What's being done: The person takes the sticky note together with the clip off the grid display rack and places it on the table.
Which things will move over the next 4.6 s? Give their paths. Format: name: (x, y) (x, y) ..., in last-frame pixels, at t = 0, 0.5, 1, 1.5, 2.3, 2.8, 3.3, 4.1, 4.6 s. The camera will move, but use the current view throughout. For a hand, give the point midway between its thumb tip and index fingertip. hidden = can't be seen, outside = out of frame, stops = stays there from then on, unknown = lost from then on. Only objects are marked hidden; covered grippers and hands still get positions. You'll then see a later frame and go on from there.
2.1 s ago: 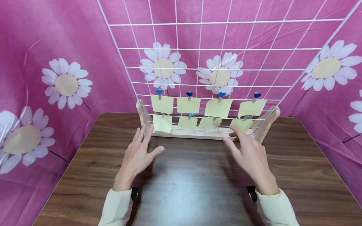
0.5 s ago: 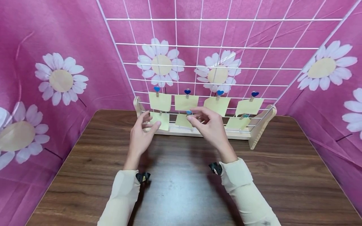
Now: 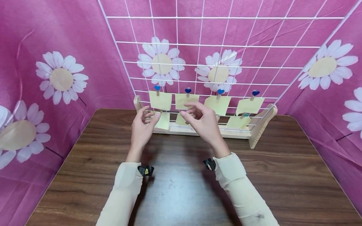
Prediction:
yellow sticky note: (161, 101) (161, 101) (161, 101) (161, 101) (161, 101) (153, 100) stops
right hand: (186, 109) (176, 102) (163, 91) (157, 85) (154, 88) (158, 87) (158, 90) stops

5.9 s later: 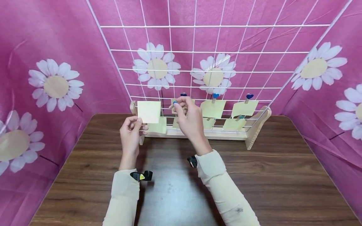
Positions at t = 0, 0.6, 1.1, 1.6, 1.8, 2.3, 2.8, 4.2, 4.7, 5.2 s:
yellow sticky note: (149, 112) (142, 117) (135, 121) (129, 125) (129, 126) (127, 129) (124, 132) (131, 134) hidden hidden
light blue heart clip: (174, 104) (192, 113) (203, 118) (221, 123) (228, 126) (243, 130) (257, 136) (268, 151) stops
left hand: (142, 119) (136, 125) (128, 128) (123, 133) (122, 134) (119, 136) (118, 140) (124, 142) unknown
right hand: (179, 102) (196, 111) (209, 116) (226, 123) (234, 125) (249, 130) (265, 136) (275, 153) stops

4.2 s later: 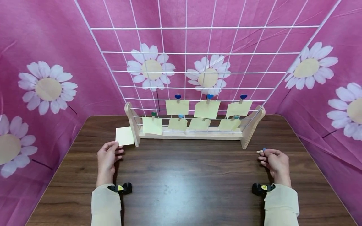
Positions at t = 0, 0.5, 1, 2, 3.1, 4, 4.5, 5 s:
yellow sticky note: (125, 136) hidden hidden (121, 144) stops
right hand: (270, 152) (271, 152) (272, 150) (267, 143) (241, 128) (209, 111) (197, 105) (187, 98)

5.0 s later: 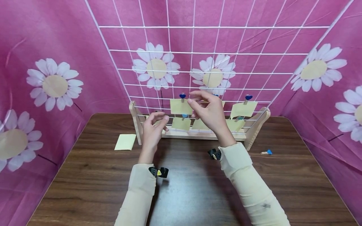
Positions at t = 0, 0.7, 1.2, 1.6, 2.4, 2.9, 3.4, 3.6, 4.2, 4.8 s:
yellow sticky note: (180, 107) (180, 107) (180, 107) (179, 107) (179, 109) (181, 111) (176, 111) (173, 112) (165, 113) (157, 117)
dark blue heart clip: (183, 97) (183, 97) (183, 97) (182, 97) (183, 98) (187, 98) (198, 101) (203, 105) (215, 108) (224, 115)
left hand: (169, 116) (174, 113) (176, 113) (176, 112) (176, 114) (175, 116) (168, 117) (166, 118) (158, 119) (150, 123)
right hand: (192, 98) (186, 94) (184, 95) (184, 96) (186, 95) (191, 96) (202, 100) (209, 102) (221, 106) (231, 113)

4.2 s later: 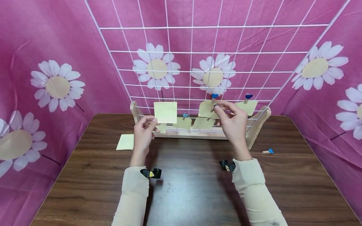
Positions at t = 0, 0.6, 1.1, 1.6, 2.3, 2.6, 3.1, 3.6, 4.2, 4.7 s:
yellow sticky note: (166, 112) (158, 116) (149, 122) (142, 127) (132, 133) (130, 135) (127, 140) (126, 144) (126, 148) (126, 148)
dark blue heart clip: (215, 107) (224, 113) (233, 118) (238, 121) (252, 128) (256, 131) (258, 136) (261, 142) (261, 146) (260, 147)
left hand: (159, 119) (151, 123) (143, 129) (135, 135) (126, 141) (124, 143) (121, 148) (119, 151) (119, 153) (118, 155)
right hand: (221, 105) (231, 112) (240, 116) (246, 120) (260, 126) (264, 129) (268, 135) (270, 140) (270, 146) (269, 147)

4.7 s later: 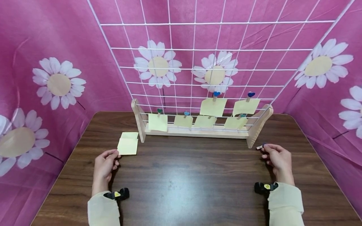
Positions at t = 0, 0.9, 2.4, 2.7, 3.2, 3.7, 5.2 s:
left hand: (119, 153) (119, 151) (145, 137) (157, 135) (173, 130) (190, 126) (206, 116)
right hand: (271, 146) (271, 145) (270, 129) (267, 126) (253, 117) (237, 104) (218, 93)

